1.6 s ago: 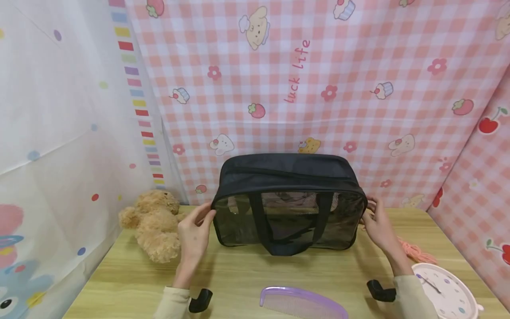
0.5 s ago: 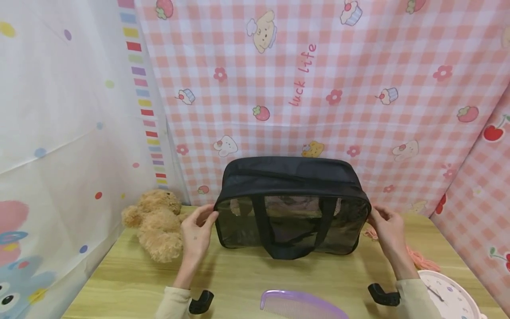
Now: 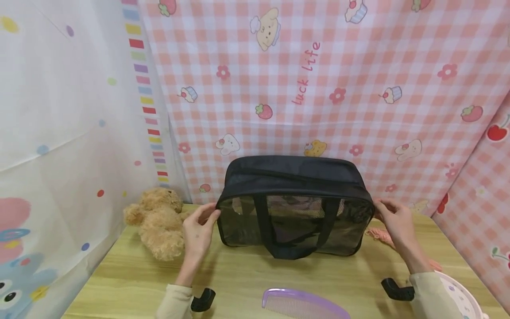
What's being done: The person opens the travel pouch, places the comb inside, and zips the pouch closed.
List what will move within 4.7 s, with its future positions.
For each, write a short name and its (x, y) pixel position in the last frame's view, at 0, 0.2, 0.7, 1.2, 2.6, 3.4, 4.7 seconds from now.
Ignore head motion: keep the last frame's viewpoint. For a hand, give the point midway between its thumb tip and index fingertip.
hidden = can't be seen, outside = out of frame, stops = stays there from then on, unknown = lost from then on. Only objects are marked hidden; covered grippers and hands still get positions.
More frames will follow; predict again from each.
right hand: (365, 198) (368, 193) (364, 184) (351, 175) (303, 166) (276, 163) (232, 166)

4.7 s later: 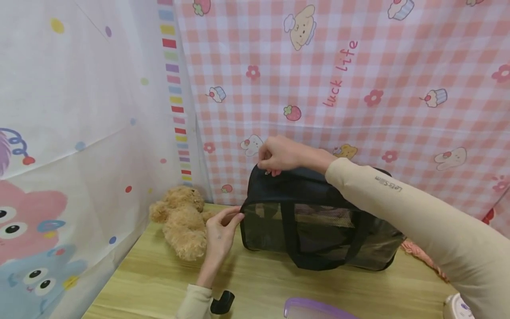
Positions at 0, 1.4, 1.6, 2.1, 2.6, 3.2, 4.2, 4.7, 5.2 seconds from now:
purple plastic comb: (324, 311) (324, 311) (324, 311) (324, 311) (330, 315) (331, 316) (329, 312) (329, 305) (330, 301)
right hand: (258, 168) (326, 268) (338, 286) (346, 300) (342, 316) (343, 318) (345, 299) (346, 294) (350, 291)

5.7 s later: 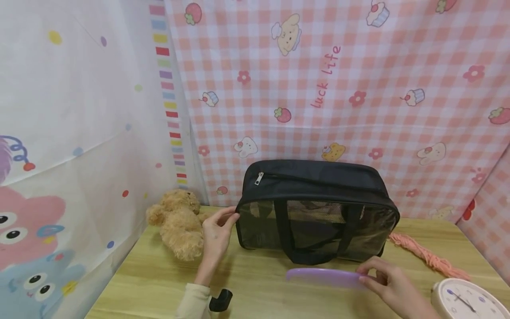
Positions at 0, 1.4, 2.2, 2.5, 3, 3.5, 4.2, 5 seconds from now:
purple plastic comb: (331, 278) (363, 205) (365, 165) (361, 163) (359, 173) (354, 177) (349, 185) (334, 210)
right hand: (351, 270) (388, 204) (387, 160) (381, 156) (372, 163) (371, 168) (346, 176) (339, 187)

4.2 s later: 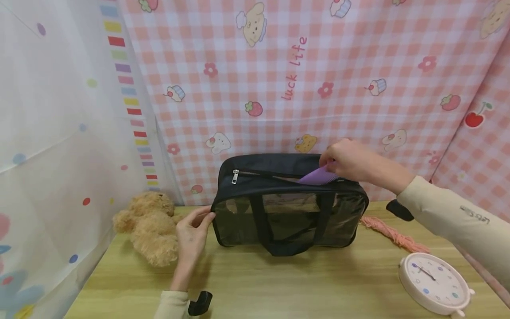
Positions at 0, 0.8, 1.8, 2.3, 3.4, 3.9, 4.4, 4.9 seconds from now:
purple plastic comb: (320, 176) (307, 202) (281, 221) stops
right hand: (318, 168) (312, 179) (314, 178) (303, 171) (230, 175) (235, 184) (238, 182) (241, 179)

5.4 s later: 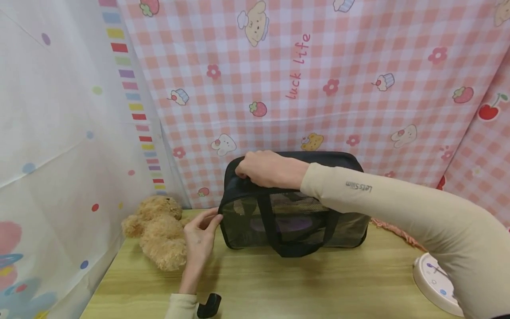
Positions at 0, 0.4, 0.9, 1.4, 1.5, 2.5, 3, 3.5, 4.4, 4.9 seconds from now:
right hand: (244, 177) (245, 178) (247, 179) (250, 173) (251, 173) (273, 170) (293, 168) (312, 168) (352, 167) (367, 171)

